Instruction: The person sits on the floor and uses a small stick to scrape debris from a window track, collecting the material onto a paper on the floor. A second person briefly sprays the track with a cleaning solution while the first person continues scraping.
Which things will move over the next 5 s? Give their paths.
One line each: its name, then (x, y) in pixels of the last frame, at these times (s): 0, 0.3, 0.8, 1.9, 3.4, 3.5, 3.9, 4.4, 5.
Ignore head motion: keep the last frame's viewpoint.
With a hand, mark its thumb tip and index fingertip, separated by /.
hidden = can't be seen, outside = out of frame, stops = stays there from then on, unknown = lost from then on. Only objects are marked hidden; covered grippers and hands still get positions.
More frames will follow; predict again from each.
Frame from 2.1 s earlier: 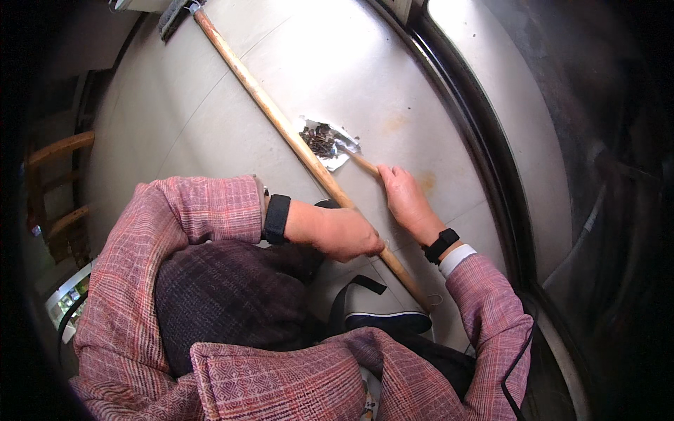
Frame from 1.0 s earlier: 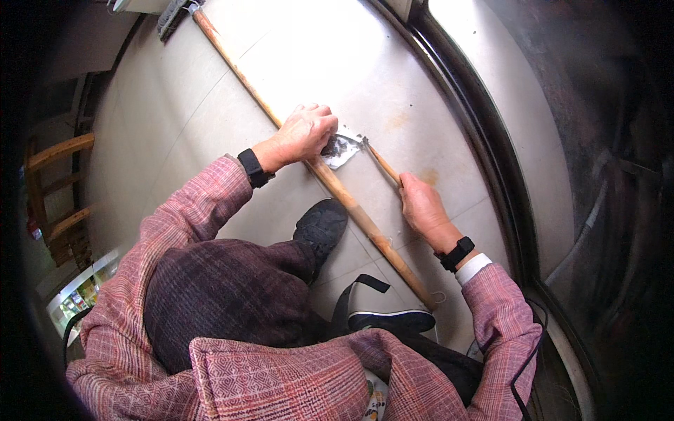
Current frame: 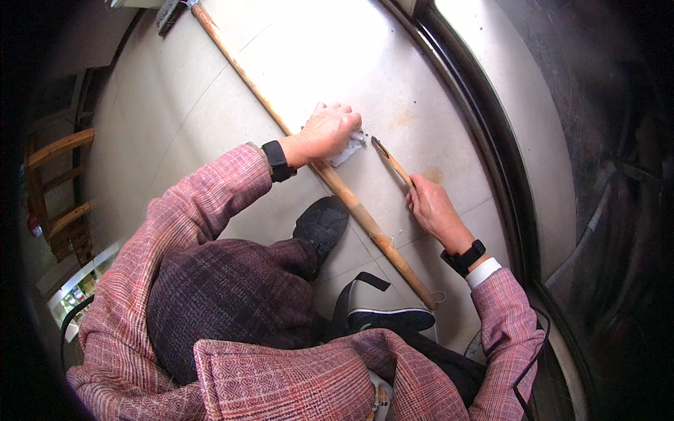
small wooden stick: (394, 163) (384, 158) (375, 166) (384, 158) (402, 135) (388, 148) (383, 160) (386, 160) (380, 150)
left hand: (342, 131)/(353, 128) (349, 129)/(359, 125) (327, 123)/(342, 115) (334, 130)/(334, 132) (334, 125)/(346, 115) (333, 125)/(345, 117) (343, 118)/(343, 117) (347, 130)/(356, 127) (341, 121)/(348, 120)
right hand: (411, 185)/(411, 188) (402, 178)/(402, 180) (392, 182)/(394, 183) (402, 174)/(407, 178) (417, 162)/(423, 158) (409, 173)/(414, 169) (405, 179)/(408, 178) (407, 170)/(406, 174) (406, 167)/(406, 166)

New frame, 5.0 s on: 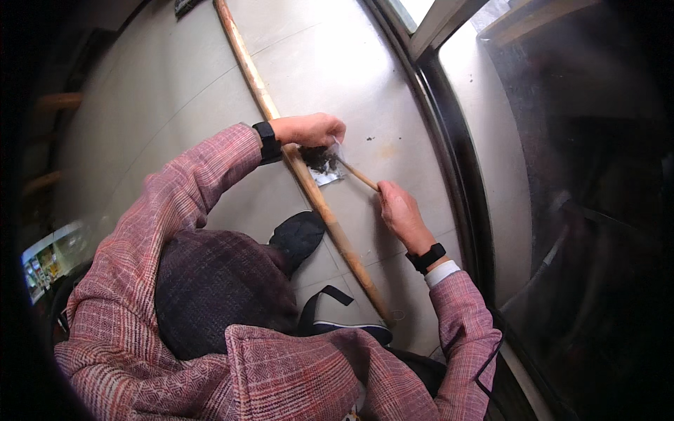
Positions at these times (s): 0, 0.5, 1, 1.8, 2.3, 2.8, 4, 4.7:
small wooden stick: (361, 176) (361, 169) (366, 172) (394, 161) (381, 167) (380, 168) (372, 195) (365, 201)
left hand: (330, 143)/(336, 143) (328, 147)/(341, 155) (326, 145)/(338, 150) (336, 130)/(348, 134) (345, 135)/(356, 139) (343, 129)/(351, 131) (317, 186)/(325, 183) (315, 188)/(320, 184)
right hand: (382, 194)/(383, 193) (384, 185)/(383, 185) (388, 188)/(388, 184) (406, 181)/(410, 182) (394, 185)/(398, 192) (395, 189)/(395, 193) (392, 210)/(394, 205) (384, 215)/(386, 218)

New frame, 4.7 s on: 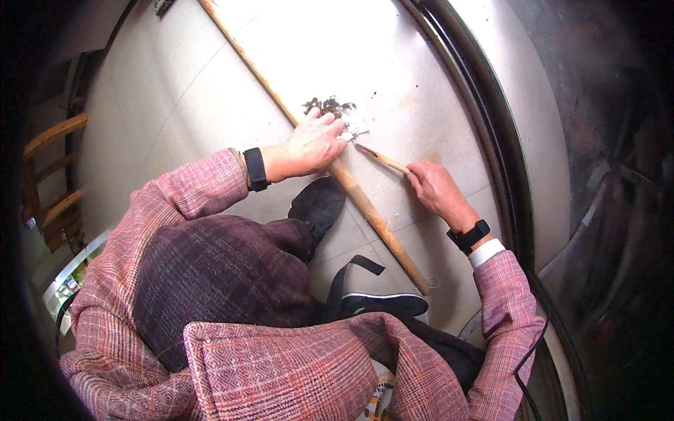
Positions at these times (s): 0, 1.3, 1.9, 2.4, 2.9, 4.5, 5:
small wooden stick: (386, 160) (403, 145) (401, 120) (407, 110) (429, 106) (374, 132) (378, 142)
left hand: (330, 152)/(334, 147) (337, 113)/(350, 106) (345, 87)/(359, 83) (354, 89)/(364, 85) (363, 91)/(369, 87) (338, 112)/(350, 106) (326, 95)/(325, 95)
right hand: (409, 173)/(412, 177) (425, 162)/(429, 157) (424, 139)/(428, 133) (429, 130)/(432, 124) (444, 132)/(448, 128) (388, 155)/(395, 154) (397, 164)/(404, 159)

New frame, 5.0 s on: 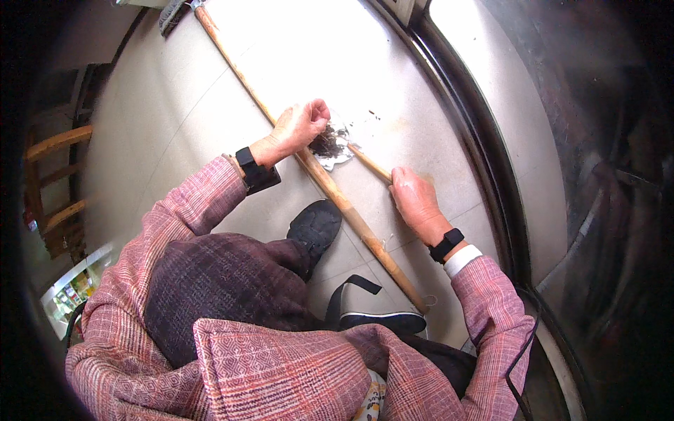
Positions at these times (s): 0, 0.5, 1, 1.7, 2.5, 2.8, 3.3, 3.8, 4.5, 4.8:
small wooden stick: (373, 165) (392, 146) (404, 157) (472, 217) (482, 217) (477, 201) (458, 141) (424, 85) (389, 38) (386, 52)
left hand: (323, 120)/(322, 120) (341, 113)/(346, 110) (368, 115)/(371, 109) (352, 128)/(363, 125) (376, 181)/(386, 178) (371, 179)/(382, 175) (370, 173)/(378, 168) (364, 159)/(368, 155) (361, 144)/(367, 141) (332, 103)/(339, 100)
right hand: (392, 186)/(398, 181) (403, 173)/(411, 168) (411, 183)/(417, 181) (477, 241)/(479, 234) (481, 233)/(483, 229) (478, 216)/(480, 211) (462, 158)/(463, 154) (428, 101)/(430, 105) (392, 50)/(393, 55) (396, 74)/(394, 71)

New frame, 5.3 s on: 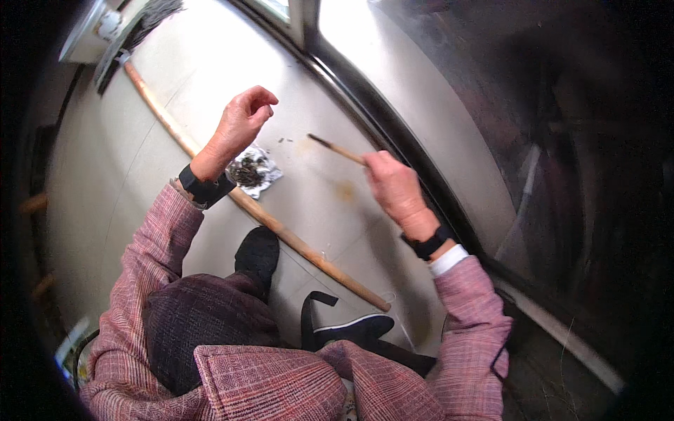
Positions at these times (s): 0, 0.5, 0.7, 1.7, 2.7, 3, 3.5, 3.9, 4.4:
small wooden stick: (341, 151) (458, 245) (455, 235) (407, 158) (415, 166) (410, 162) (399, 154) (367, 155) (288, 169)
left hand: (268, 110)/(274, 105) (346, 157)/(367, 148) (334, 175)/(354, 166) (315, 169)/(329, 158) (361, 134)/(382, 122) (366, 141)/(389, 127) (356, 138)/(376, 118) (285, 110)/(296, 101) (230, 124)/(238, 121)
right hand: (369, 172)/(367, 165) (462, 260)/(463, 258) (457, 251)/(459, 245) (413, 172)/(415, 170) (425, 181)/(426, 179) (419, 176)/(420, 174) (410, 173)/(407, 167) (385, 177)/(382, 164) (312, 187)/(308, 178)

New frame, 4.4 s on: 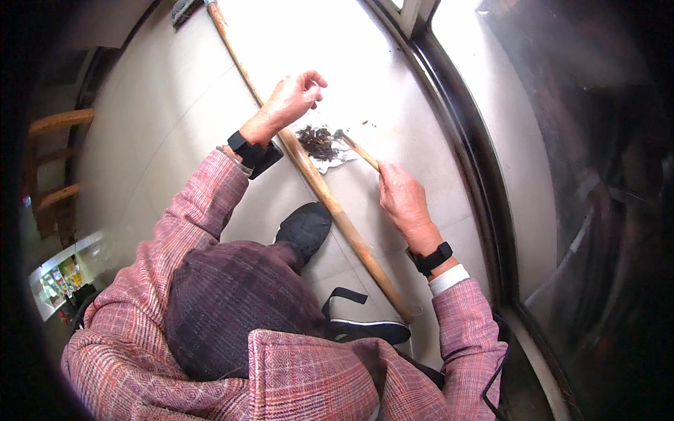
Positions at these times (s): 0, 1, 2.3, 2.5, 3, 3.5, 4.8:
small wooden stick: (363, 153) (360, 138) (354, 133) (357, 135) (364, 139) (360, 137) (481, 186)
white paper tissue with dark debris: (325, 145) (327, 144) (325, 142) (324, 144) (324, 144) (325, 145) (348, 150)
left hand: (316, 89)/(323, 89) (322, 114)/(323, 112) (332, 119)/(334, 119) (329, 120)/(331, 120) (325, 118)/(330, 120) (330, 120)/(336, 122) (334, 91)/(341, 87)
right hand: (383, 178)/(381, 167) (386, 154)/(383, 141) (383, 150)/(379, 145) (385, 150)/(382, 145) (391, 146)/(390, 146) (389, 145)/(386, 141) (493, 213)/(491, 196)

